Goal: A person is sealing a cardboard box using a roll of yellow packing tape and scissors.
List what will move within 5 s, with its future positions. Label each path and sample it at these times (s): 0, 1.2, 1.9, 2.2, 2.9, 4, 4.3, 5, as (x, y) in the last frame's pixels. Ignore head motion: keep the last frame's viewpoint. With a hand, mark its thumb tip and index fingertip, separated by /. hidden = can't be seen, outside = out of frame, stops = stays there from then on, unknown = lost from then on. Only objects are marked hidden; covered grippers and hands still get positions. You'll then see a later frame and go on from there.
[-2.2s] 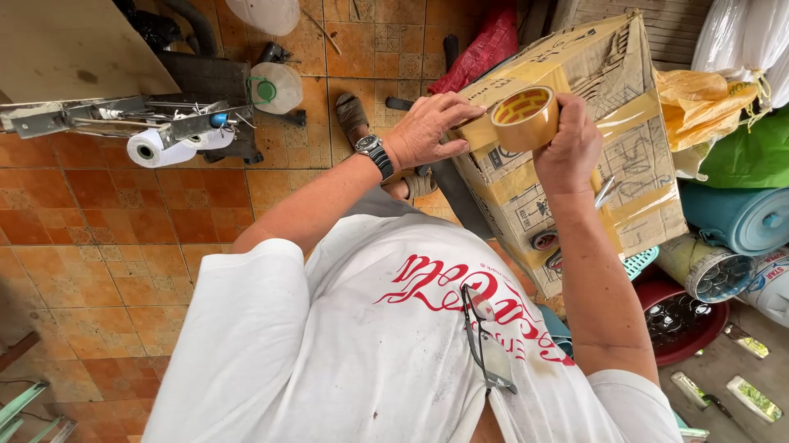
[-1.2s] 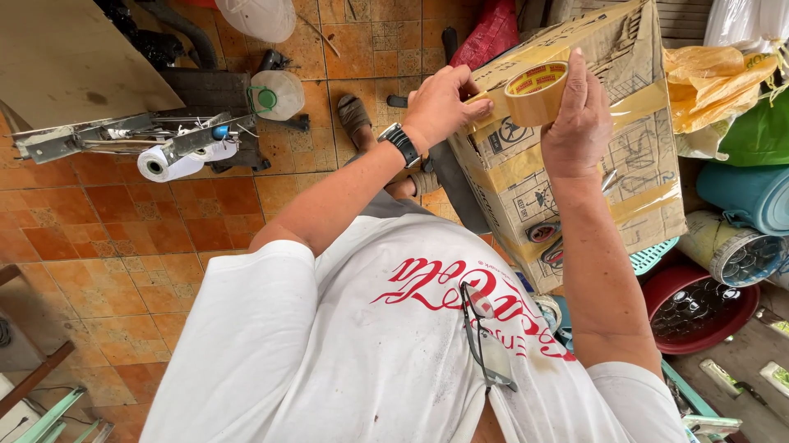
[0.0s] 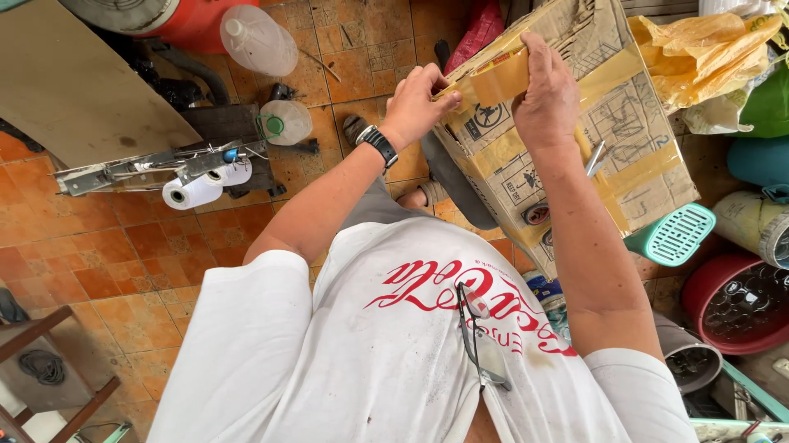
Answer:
roll of yellow packing tape: (505, 78) (501, 87) (501, 87) (501, 87) (513, 86) (509, 84) (511, 80) (494, 7)
scissors with black and red handles: (589, 170) (589, 170) (581, 196) (586, 192) (496, 192) (485, 136) (489, 135) (583, 170)
left hand: (459, 94)/(444, 94) (433, 104)/(440, 96) (436, 138)/(446, 98) (439, 135)/(441, 94) (507, 110)/(521, 69) (504, 96)/(531, 61) (507, 93)/(535, 57) (484, 21)/outside
right hand: (527, 94)/(529, 40) (583, 150)/(594, 131) (558, 217)/(585, 208) (556, 220)/(584, 211) (484, 224)/(505, 198) (487, 170)/(497, 138) (496, 162)/(502, 139) (576, 208)/(597, 182)

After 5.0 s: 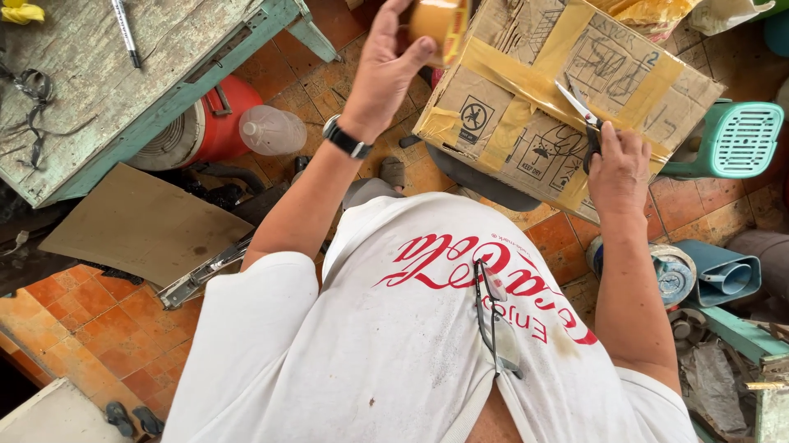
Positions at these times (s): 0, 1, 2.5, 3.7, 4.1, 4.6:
roll of yellow packing tape: (438, 27) (327, 100) (474, 140) (470, 155) (478, 117) (464, 106)
left hand: (432, 43)/outside (320, 109)/(301, 73) (395, 102)/(403, 74) (420, 106)/(424, 109) (424, 71)/(427, 79) (418, 70)/(421, 77)
right hand: (598, 157)/(607, 124) (445, 105)/(485, 94) (459, 160)/(480, 130) (467, 174)/(478, 141) (478, 133)/(481, 87) (463, 120)/(466, 74)

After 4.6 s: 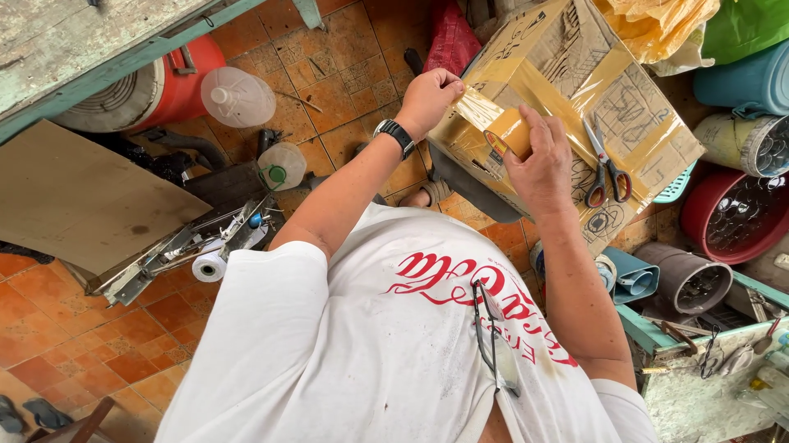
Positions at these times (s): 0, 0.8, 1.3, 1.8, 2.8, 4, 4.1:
roll of yellow packing tape: (509, 134) (510, 136) (511, 139) (511, 143) (506, 153) (520, 162) (520, 162)
scissors with black and red handles: (603, 159) (603, 159) (603, 159) (603, 159) (603, 159) (593, 232) (586, 234)
left hand: (461, 85)/(463, 92) (473, 100)/(473, 105) (478, 127)/(488, 113) (486, 161)/(486, 112) (486, 171)/(505, 130) (462, 135)/(469, 118) (464, 138)/(461, 124)
right hand: (506, 149)/(525, 107) (510, 151)/(523, 106) (511, 151)/(525, 106) (508, 157)/(514, 119) (503, 170)/(528, 140) (575, 258)/(587, 234) (562, 265)/(575, 237)

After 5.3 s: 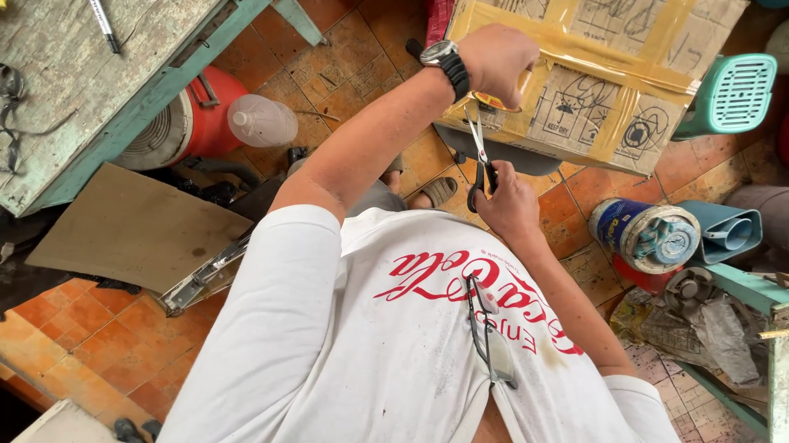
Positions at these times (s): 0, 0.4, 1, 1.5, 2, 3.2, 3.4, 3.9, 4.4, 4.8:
roll of yellow packing tape: (503, 94) (499, 92) (500, 93) (594, 46) (429, 19) (356, 72) (400, 124) (566, 127) (582, 142) (573, 121)
scissors with black and red handles: (482, 158) (473, 141) (466, 126) (489, 133) (616, 80) stops
left hand: (513, 103)/(511, 79) (507, 105)/(508, 77) (508, 106)/(514, 78) (591, 73)/(593, 46) (427, 43)/(421, 8) (353, 89)/(344, 66) (394, 135)/(392, 105) (453, 151)/(452, 151) (464, 117)/(476, 139) (478, 127)/(484, 136)
right hand: (473, 189)/(493, 171) (459, 170)/(481, 156) (448, 150)/(465, 145) (457, 159)/(487, 147) (625, 104)/(633, 88) (495, 69)/(541, 40) (427, 162)/(420, 88) (560, 154)/(586, 120) (570, 166)/(597, 136) (573, 140)/(593, 105)

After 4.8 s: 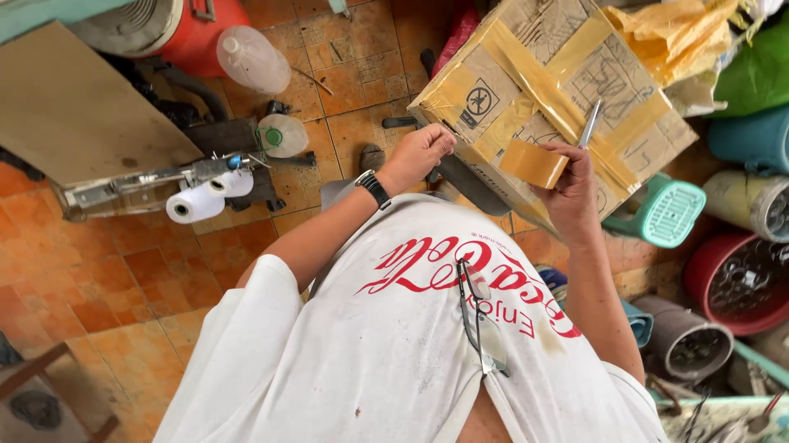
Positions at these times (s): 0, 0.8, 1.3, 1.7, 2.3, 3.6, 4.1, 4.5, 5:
roll of yellow packing tape: (534, 164) (518, 171) (505, 151) (506, 98) (495, 110) (493, 98) (494, 91) (498, 84) (505, 81)
left hand: (452, 136)/(454, 147) (489, 161)/(486, 163) (446, 160)/(449, 163) (437, 132)/(441, 134) (436, 130)/(440, 131) (446, 125)/(426, 128) (456, 135)/(430, 107) (476, 141)/(455, 109) (466, 137)/(481, 97)
right hand: (528, 179)/(554, 154) (514, 172)/(531, 158) (526, 164)/(508, 142) (531, 96)/(503, 83) (524, 102)/(489, 92) (516, 88)/(487, 80) (523, 84)/(490, 70) (527, 81)/(493, 57) (524, 83)/(519, 44)

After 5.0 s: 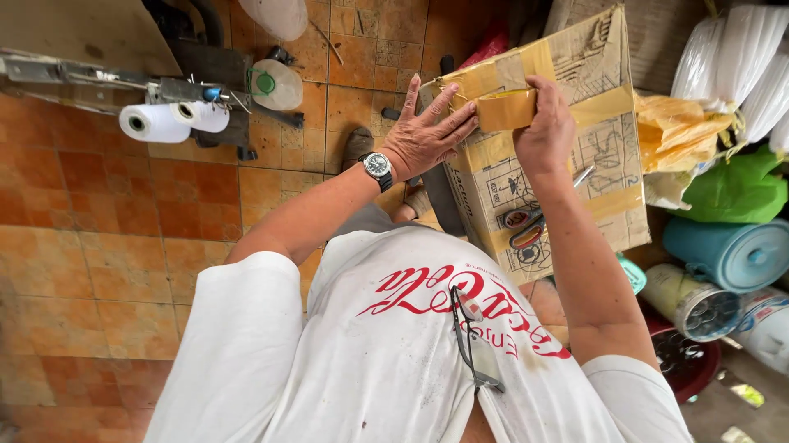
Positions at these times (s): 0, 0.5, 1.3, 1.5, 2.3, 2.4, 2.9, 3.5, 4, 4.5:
roll of yellow packing tape: (507, 111) (495, 112) (507, 108) (509, 105) (505, 97) (505, 96) (505, 94) (565, 80) (473, 11) (376, 40)
scissors with black and red handles: (552, 203) (552, 203) (540, 206) (532, 206) (475, 171) (474, 164) (479, 142) (488, 154) (587, 203) (586, 201)
left hand: (452, 152)/(479, 118) (450, 162)/(481, 119) (513, 106)/(527, 85) (512, 123)/(539, 86) (513, 102)/(534, 96) (513, 99)/(534, 91) (516, 100)/(535, 90) (580, 78)/(593, 75) (467, 14)/outside (367, 41)/(374, 4)
right hand: (524, 120)/(532, 79) (558, 203)/(565, 191) (503, 212)/(532, 220) (503, 230)/(515, 231) (459, 205)/(487, 184) (459, 197)/(486, 178) (475, 177)/(491, 155) (465, 190)/(503, 160) (565, 234)/(604, 217) (439, 109)/(485, 71)

